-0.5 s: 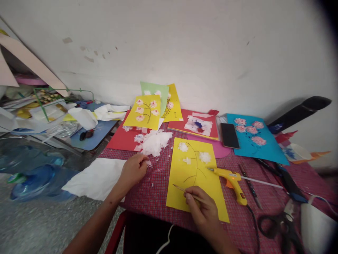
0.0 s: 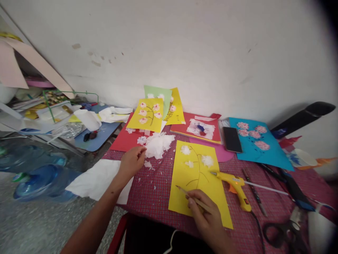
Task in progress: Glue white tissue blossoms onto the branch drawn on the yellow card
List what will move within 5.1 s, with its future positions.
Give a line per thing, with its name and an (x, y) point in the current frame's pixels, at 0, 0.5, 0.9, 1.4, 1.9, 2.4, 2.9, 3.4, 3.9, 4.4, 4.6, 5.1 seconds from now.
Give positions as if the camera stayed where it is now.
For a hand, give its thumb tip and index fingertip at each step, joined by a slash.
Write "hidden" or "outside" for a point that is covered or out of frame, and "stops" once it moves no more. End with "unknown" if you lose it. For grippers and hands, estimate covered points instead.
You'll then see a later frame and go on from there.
wooden pencil: (192, 197) (192, 198) (192, 199) (192, 199) (192, 199) (192, 195) (196, 196) (198, 197) (196, 168) (192, 162) stops
small white tissue piece: hidden hidden hidden hidden hidden (144, 146) (175, 174) (179, 182) (188, 168) (189, 165) stops
left hand: (144, 153)/(147, 151) (147, 148)/(148, 150) (148, 148)/(148, 149) (141, 146)/(140, 154) (146, 150)/(145, 152) (144, 149)/(143, 152) (172, 171)/(171, 174) (175, 184)/(180, 182) (184, 169)/(187, 169) (185, 164)/(187, 165) stops
right hand: (191, 200)/(187, 200) (190, 201)/(186, 200) (190, 201)/(187, 201) (190, 201)/(187, 201) (190, 201)/(187, 201) (191, 198)/(187, 197) (195, 200)/(191, 194) (196, 198)/(191, 196) (195, 168)/(192, 170) (192, 161)/(190, 164) stops

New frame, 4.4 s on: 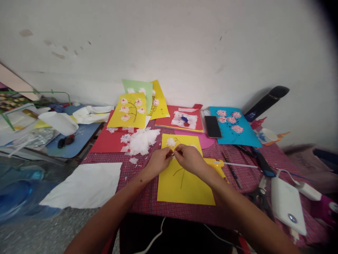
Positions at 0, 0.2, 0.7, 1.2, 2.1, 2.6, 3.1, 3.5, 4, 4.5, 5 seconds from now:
wooden pencil: (176, 153) (176, 153) (177, 153) (187, 164) (179, 188) (177, 183) (176, 164) (177, 160) (183, 167) (183, 179) (185, 180)
small white tissue piece: hidden hidden hidden hidden (130, 144) (147, 160) (157, 168) (160, 165) (166, 173) (171, 169) (174, 174)
left hand: (170, 156)/(172, 157) (170, 156)/(172, 156) (169, 156)/(172, 156) (156, 167)/(159, 167) (131, 146)/(132, 147) (146, 159)/(142, 160) (155, 166)/(153, 168) (147, 163)/(148, 161) (168, 173)/(167, 173) (173, 169)/(172, 170) (172, 178)/(176, 173)
right hand: (176, 152)/(175, 155) (176, 152)/(175, 155) (176, 152)/(174, 155) (183, 166)/(180, 165) (177, 189)/(174, 189) (179, 188)/(174, 184) (167, 168)/(167, 164) (168, 162)/(170, 163) (173, 170)/(175, 170) (191, 187)/(182, 180) (190, 183)/(182, 182)

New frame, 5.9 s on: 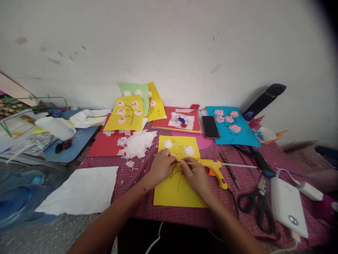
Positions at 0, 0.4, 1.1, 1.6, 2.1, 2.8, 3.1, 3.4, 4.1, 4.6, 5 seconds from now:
wooden pencil: (182, 162) (181, 161) (179, 159) (181, 160) (174, 188) (175, 188) (176, 196) (183, 186) (184, 178) (183, 174) (182, 173)
small white tissue piece: (176, 162) (176, 161) (174, 158) (173, 158) (171, 158) (171, 158) (171, 158) (171, 158) hidden hidden hidden
small white tissue piece: hidden hidden hidden hidden (141, 171) (144, 172) (158, 172) (169, 169) (173, 165) (171, 161) (171, 161)
left hand: (175, 162)/(174, 164) (174, 163)/(175, 159) (173, 162)/(175, 156) (172, 166)/(174, 155) (127, 164)/(131, 162) (142, 171)/(139, 176) (157, 172)/(156, 175) (168, 169)/(169, 172) (170, 164)/(172, 168) (165, 160)/(170, 159) (166, 161)/(168, 161)
right hand: (182, 161)/(181, 164) (181, 161)/(179, 163) (177, 156)/(176, 160) (181, 157)/(182, 161) (171, 187)/(171, 193) (174, 189)/(172, 192) (174, 196)/(170, 194) (180, 185)/(176, 184) (180, 176)/(177, 173) (178, 172)/(175, 169) (178, 171)/(175, 168)

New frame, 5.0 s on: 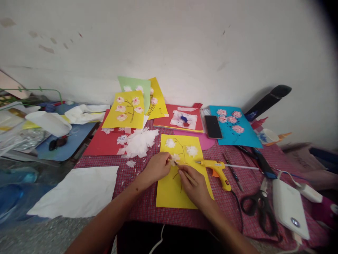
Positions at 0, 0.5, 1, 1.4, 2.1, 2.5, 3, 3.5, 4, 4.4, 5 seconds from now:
wooden pencil: (186, 174) (187, 174) (187, 174) (187, 173) (189, 171) (193, 172) (191, 173) (192, 172) (187, 174) stops
left hand: (168, 162)/(170, 161) (171, 161)/(171, 164) (172, 161)/(172, 164) (173, 160)/(172, 163) (171, 162)/(171, 166) (169, 165)/(171, 164) (172, 163)/(170, 166) (173, 162)/(170, 166) (169, 164)/(170, 166) (171, 163)/(170, 167) (172, 165)/(172, 168)
right hand: (182, 172)/(179, 169) (182, 173)/(179, 170) (182, 171)/(179, 169) (182, 171)/(178, 169) (183, 169)/(181, 169) (187, 170)/(185, 170) (186, 172)/(184, 171) (187, 171)/(185, 170) (182, 171)/(179, 171) stops

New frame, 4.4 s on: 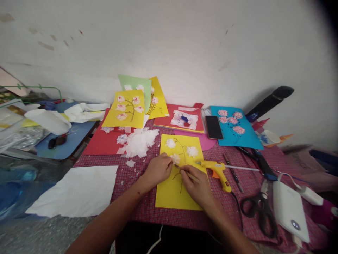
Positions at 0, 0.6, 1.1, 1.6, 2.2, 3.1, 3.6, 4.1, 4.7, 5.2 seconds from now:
wooden pencil: (188, 174) (189, 174) (192, 176) (196, 182) (195, 186) (185, 171) (185, 169) (183, 190) (181, 191) (176, 190)
small white tissue piece: hidden hidden hidden hidden hidden hidden hidden hidden (139, 156) (157, 169)
left hand: (171, 164)/(170, 167) (172, 166)/(172, 168) (170, 169)/(171, 172) (169, 161)/(169, 164) (172, 159)/(170, 161) (170, 158)/(169, 161) (164, 171)/(167, 174) (136, 161)/(138, 159) (138, 158)/(138, 162) (155, 170)/(154, 172)
right hand: (183, 172)/(180, 171) (184, 172)/(181, 171) (188, 174)/(184, 172) (193, 182)/(190, 180) (191, 187)/(188, 185) (180, 169)/(178, 166) (180, 167)/(177, 164) (179, 190)/(176, 187) (177, 192)/(173, 189) (174, 192)/(167, 188)

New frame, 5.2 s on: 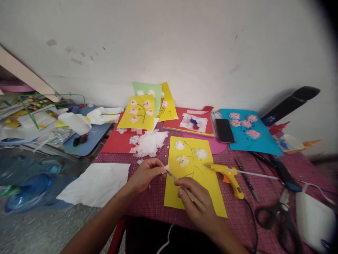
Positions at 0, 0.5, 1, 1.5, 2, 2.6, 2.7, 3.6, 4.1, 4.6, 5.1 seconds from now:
wooden pencil: (185, 188) (190, 190) (189, 160) (183, 150) (182, 151) (184, 154) (184, 154) (212, 197) stops
small white tissue piece: (166, 169) (171, 175) (182, 161) stops
small white tissue piece: hidden hidden hidden hidden hidden hidden hidden hidden (170, 149) (162, 143) (161, 144)
left hand: (165, 169)/(163, 171) (168, 177)/(171, 176) (178, 161)/(180, 162) (178, 162)/(179, 161) (179, 160)/(181, 159) (177, 160)/(179, 161) (177, 160)/(179, 161) (174, 160)/(179, 157) (167, 150)/(169, 150) (161, 146)/(160, 145) (160, 147)/(162, 144)
right hand: (182, 191)/(176, 186) (186, 190)/(181, 188) (188, 157)/(187, 160) (181, 154)/(182, 159) (181, 155)/(182, 158) (182, 157)/(182, 160) (183, 157)/(182, 160) (210, 196)/(205, 197) stops

